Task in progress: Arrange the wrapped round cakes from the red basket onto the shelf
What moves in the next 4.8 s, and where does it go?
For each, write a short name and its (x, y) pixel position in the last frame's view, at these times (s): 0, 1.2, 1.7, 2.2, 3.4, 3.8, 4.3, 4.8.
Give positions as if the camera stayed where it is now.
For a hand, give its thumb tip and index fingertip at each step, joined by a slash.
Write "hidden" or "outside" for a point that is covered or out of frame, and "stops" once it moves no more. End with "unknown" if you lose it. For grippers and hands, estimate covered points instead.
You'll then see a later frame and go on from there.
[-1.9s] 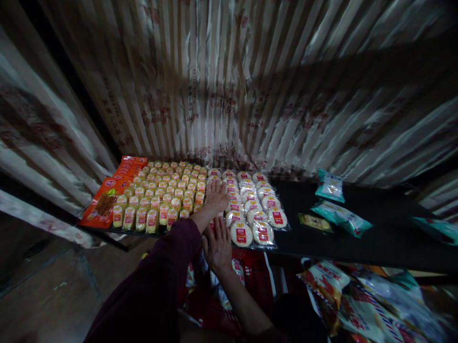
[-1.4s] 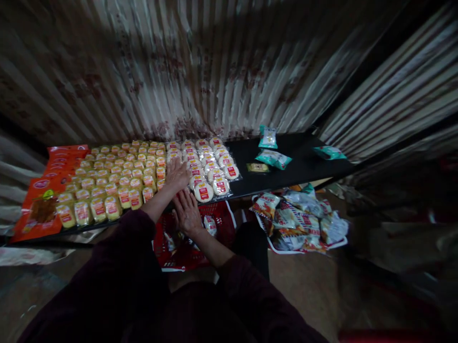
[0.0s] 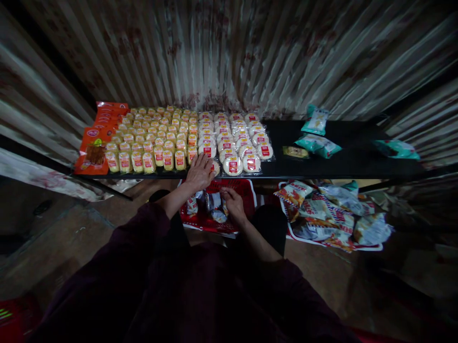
wrapped round white cake with red label: (213, 169) (210, 172) (212, 177) hidden (233, 198) (239, 188) (241, 178) (216, 163)
left hand: (213, 173)/(212, 160) (206, 181)/(211, 164) (208, 187)/(216, 175) (211, 202)/(208, 199) (228, 205)/(230, 188) (234, 191)/(234, 177) (230, 179)/(232, 168) (207, 163)/(207, 154)
right hand: (224, 192)/(220, 189) (219, 208)/(218, 206) unknown

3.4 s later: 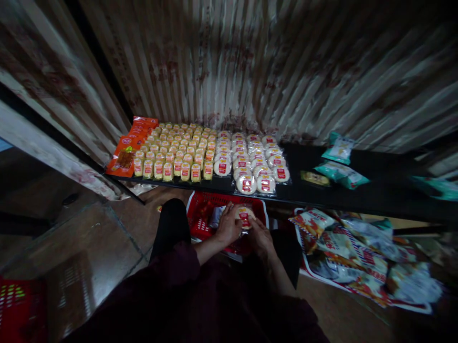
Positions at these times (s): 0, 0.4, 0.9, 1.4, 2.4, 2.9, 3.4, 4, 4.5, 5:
wrapped round white cake with red label: (245, 216) (252, 207) (255, 197) (231, 179) (225, 173) (225, 169) (225, 176) stops
wrapped round white cake with red label: (246, 185) (246, 185) (246, 185) (246, 185) (246, 185) (246, 185) (246, 185) (246, 185) (252, 184) (256, 179)
left hand: (239, 222)/(242, 206) (246, 210)/(248, 196) (243, 197)/(247, 187) (223, 178)/(223, 169) (221, 182)/(223, 173) (219, 184)/(224, 174) (232, 194)/(237, 185) (245, 198)/(249, 186) (250, 198)/(254, 186) (274, 177)/(278, 167)
right hand: (248, 216)/(248, 215) (257, 208)/(256, 204) (265, 198)/(263, 194) (238, 180)/(235, 177) (229, 181)/(228, 168) (227, 183)/(225, 171) (251, 196)/(257, 183) (257, 196)/(259, 184) (264, 194)/(265, 181) (287, 172)/(287, 163)

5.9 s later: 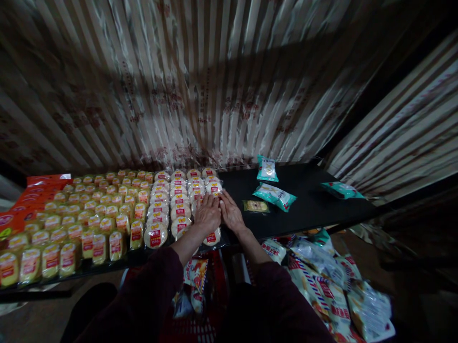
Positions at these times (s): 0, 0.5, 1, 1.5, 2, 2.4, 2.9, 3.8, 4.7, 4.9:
wrapped round white cake with red label: (181, 239) (181, 239) (181, 239) (181, 239) (181, 239) (181, 239) (177, 249) (170, 256) stops
left hand: (219, 208)/(218, 199) (222, 210)/(219, 201) (222, 212)/(220, 205) (221, 210)/(218, 201) (221, 209)/(217, 197) (223, 242)/(222, 222) (209, 242)/(217, 228) (204, 241)/(209, 228) (200, 234)/(204, 218) (198, 234)/(202, 217)
right hand: (222, 202)/(219, 195) (216, 187)/(214, 184) (218, 191)/(216, 187) (218, 190)/(216, 186) (219, 190)/(218, 185) (227, 197)/(225, 189) (228, 203)/(227, 197) (229, 203)/(227, 197) (231, 210)/(232, 199) (221, 226)/(220, 213)

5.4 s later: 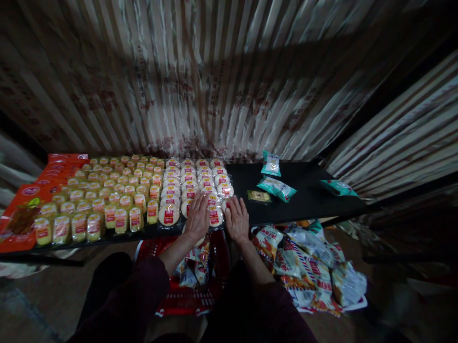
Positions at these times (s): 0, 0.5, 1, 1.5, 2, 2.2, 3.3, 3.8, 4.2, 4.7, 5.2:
wrapped round white cake with red label: (196, 237) (194, 246) (198, 244) (191, 240) (192, 242) (193, 242) (190, 243) (202, 234) (213, 226) (242, 222) (246, 218)
left hand: (208, 209)/(210, 197) (206, 211)/(210, 200) (206, 210)/(211, 203) (204, 201)/(199, 190) (204, 202)/(200, 192) (203, 202)/(200, 192) (185, 206)/(191, 196) (188, 209)/(192, 199) (204, 220)/(205, 204) (238, 226)/(241, 212) (239, 233)/(242, 221)
right hand: (228, 210)/(229, 198) (203, 243)/(206, 227) (200, 239)/(204, 236) (198, 241)/(199, 240) (200, 241)/(201, 241) (202, 241)/(202, 241) (205, 245)/(204, 242) unknown

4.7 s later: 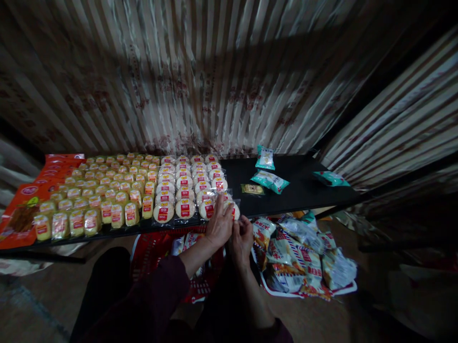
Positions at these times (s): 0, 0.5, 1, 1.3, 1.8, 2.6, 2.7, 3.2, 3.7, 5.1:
wrapped round white cake with red label: (230, 211) (232, 208) (228, 204) (225, 202) (224, 198) (223, 197) (222, 197) (222, 196) (222, 196) (225, 199)
left hand: (231, 217)/(233, 204) (232, 224)/(235, 213) (227, 222)/(231, 209) (216, 226)/(218, 211) (209, 224)/(216, 212) (211, 221)/(213, 210) (212, 221)/(213, 211) (212, 220)/(213, 205) (214, 218)/(212, 201) (224, 219)/(225, 202)
right hand: (236, 222)/(240, 218) (239, 215)/(241, 212) (234, 209)/(234, 200) (225, 205)/(231, 194) (221, 200)/(225, 190) (221, 199)/(224, 189) (221, 199)/(224, 188) (221, 199)/(223, 188) (221, 198)/(223, 187) (225, 196)/(228, 191)

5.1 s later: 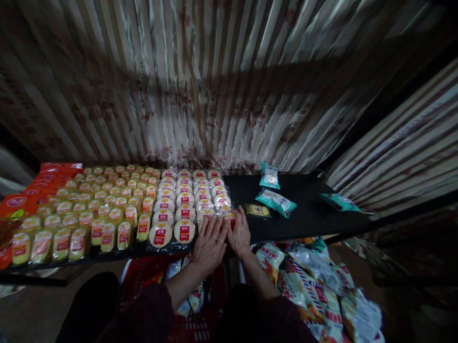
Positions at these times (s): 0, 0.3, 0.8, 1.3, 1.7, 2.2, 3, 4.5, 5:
left hand: (227, 245)/(229, 225) (229, 243)/(230, 230) (229, 245)/(230, 228) (228, 245)/(227, 225) (226, 248)/(226, 227) (213, 269)/(216, 246) (209, 268)/(211, 245) (160, 310)/(165, 305) (172, 307)/(180, 309)
right hand: (228, 218)/(231, 211) (229, 210)/(227, 201) (222, 207)/(220, 200) (226, 205)/(223, 197) (230, 220)/(232, 208) (229, 224)/(233, 210) (212, 242)/(210, 227) unknown

